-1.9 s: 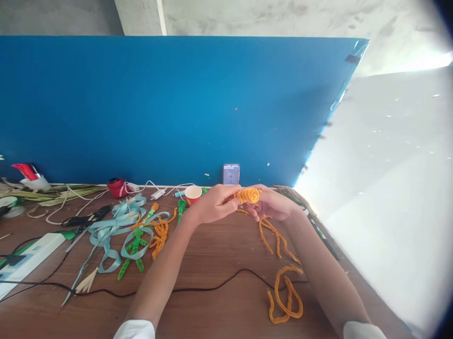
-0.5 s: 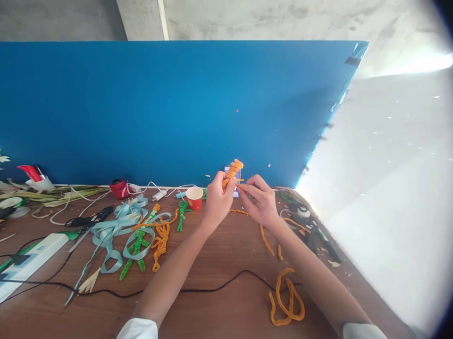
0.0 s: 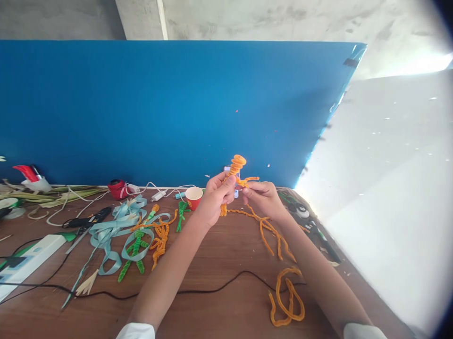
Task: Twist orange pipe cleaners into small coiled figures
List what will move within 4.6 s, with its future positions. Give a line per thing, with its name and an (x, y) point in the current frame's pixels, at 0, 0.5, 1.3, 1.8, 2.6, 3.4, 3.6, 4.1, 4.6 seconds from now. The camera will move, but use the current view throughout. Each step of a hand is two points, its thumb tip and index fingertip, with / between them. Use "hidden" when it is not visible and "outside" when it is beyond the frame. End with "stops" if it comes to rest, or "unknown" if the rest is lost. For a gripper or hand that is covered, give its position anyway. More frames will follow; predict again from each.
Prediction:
orange coiled pipe cleaner figure: (235, 173) (246, 191) (242, 177) (235, 173) (246, 175) (241, 174) (243, 173) (249, 177) (250, 179)
left hand: (238, 176)/(237, 184) (244, 197)/(242, 202) (244, 183)/(242, 190) (238, 180)/(237, 184) (242, 182)/(245, 184) (239, 176)/(236, 189) (242, 177)/(240, 186) (244, 186)/(245, 186) (243, 189)/(243, 185)
right hand: (243, 190)/(240, 199) (257, 191)/(255, 199) (252, 185)/(250, 189) (243, 189)/(244, 193) (245, 181)/(244, 182) (249, 191)/(240, 196) (251, 188)/(240, 190) (244, 181)/(243, 186) (246, 182)/(246, 183)

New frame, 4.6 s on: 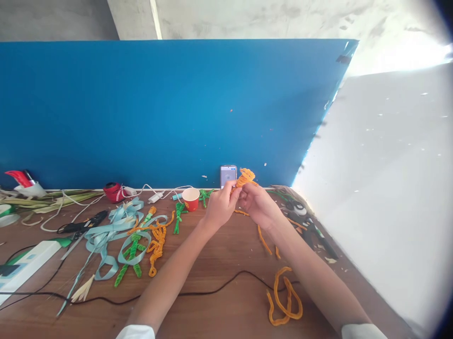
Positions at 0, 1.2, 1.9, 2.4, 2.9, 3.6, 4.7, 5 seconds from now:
orange coiled pipe cleaner figure: (245, 179) (236, 177) (247, 187) (242, 176) (243, 179) (241, 178) (241, 181) (239, 186)
left hand: (238, 189)/(239, 184) (233, 181)/(235, 188) (246, 190)/(247, 192) (237, 181)/(239, 188) (238, 181)/(238, 195) unknown
right hand: (241, 182)/(241, 183) (239, 186)/(238, 191) (246, 188)/(246, 191) (242, 176)/(246, 183) (242, 181)/(245, 186) (239, 187)/(242, 191) (244, 181)/(242, 183) (242, 183)/(241, 186)

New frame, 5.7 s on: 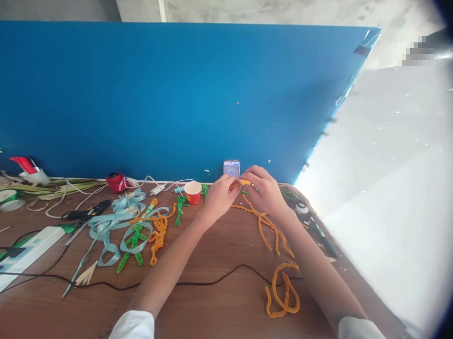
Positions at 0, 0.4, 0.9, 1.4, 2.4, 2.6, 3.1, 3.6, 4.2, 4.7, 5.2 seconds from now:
orange coiled pipe cleaner figure: (243, 183) (241, 180) (247, 183) (248, 186) (252, 177) (251, 178) (252, 179) (263, 194) (273, 205) (277, 197) (242, 170)
left hand: (239, 184)/(240, 189) (241, 184)/(240, 186) (242, 186)/(241, 193) (241, 186)/(238, 196) (244, 182)/(247, 178) (243, 179)/(245, 181) (239, 181)/(242, 182) (246, 196)/(252, 200) (250, 203)/(260, 212) (254, 204)/(262, 212) (238, 181)/(234, 181)
right hand: (244, 180)/(240, 184) (247, 173)/(247, 183) (249, 170)/(249, 180) (253, 168)/(252, 178) (264, 163)/(260, 173) (260, 166)/(257, 176) (267, 164)/(262, 174) (278, 165)/(270, 177) (294, 166)/(282, 178) (301, 155)/(289, 169) (281, 160)/(274, 174)

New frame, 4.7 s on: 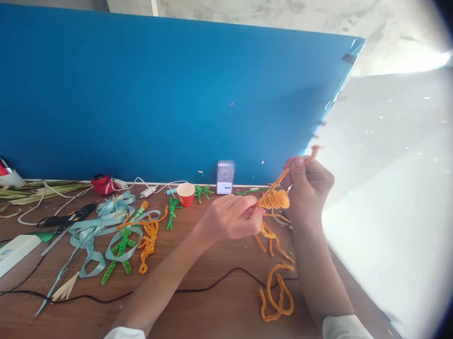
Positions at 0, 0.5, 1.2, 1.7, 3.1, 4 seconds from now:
orange coiled pipe cleaner figure: (272, 200) (237, 172) (241, 170) (249, 178) (274, 202) (272, 207)
left hand: (249, 206)/(258, 214) (233, 183)/(229, 183) (239, 178)/(238, 174) (241, 185)/(243, 184) (256, 208)/(264, 211) (257, 213)/(258, 221)
right hand: (296, 157)/(284, 171) (276, 161)/(269, 176) (280, 164)/(272, 169) (273, 174)/(265, 185) (292, 158)/(277, 176) (265, 156)/(268, 179)

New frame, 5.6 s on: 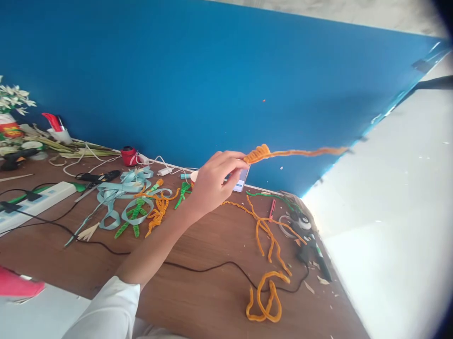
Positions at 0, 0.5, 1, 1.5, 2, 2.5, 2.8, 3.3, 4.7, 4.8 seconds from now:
orange coiled pipe cleaner figure: (257, 154) (249, 144) (240, 145) (260, 174) (252, 181) (251, 181) (251, 188) (259, 180) (251, 181) (253, 182)
left hand: (241, 169)/(250, 169) (236, 163)/(241, 157) (239, 163)/(233, 158) (245, 187)/(248, 185) (244, 191)/(244, 193) (250, 183)/(251, 188) (248, 191)/(253, 194) (229, 155)/(227, 154) (252, 168)/(251, 179) (257, 173)/(254, 178)

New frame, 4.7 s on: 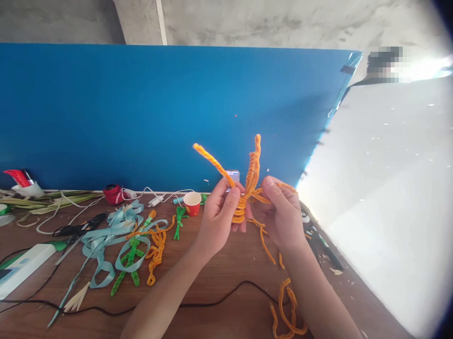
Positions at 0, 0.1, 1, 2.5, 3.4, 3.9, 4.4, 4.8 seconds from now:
orange coiled pipe cleaner figure: (243, 199) (245, 199) (245, 207) (226, 189) (225, 192) (222, 193) (236, 206) (241, 205)
left hand: (240, 187)/(242, 196) (246, 191)/(245, 194) (245, 202)/(243, 202) (245, 195)/(240, 193) (238, 188)/(237, 193) (233, 184)/(233, 188) (235, 199)/(244, 192) (232, 196)/(241, 191)
right hand: (265, 178)/(261, 199) (263, 179)/(259, 200) (268, 181)/(263, 205) (402, 173)/(408, 205) (257, 180)/(261, 204) (254, 184)/(257, 205) (261, 176)/(271, 195) (256, 182)/(260, 196)

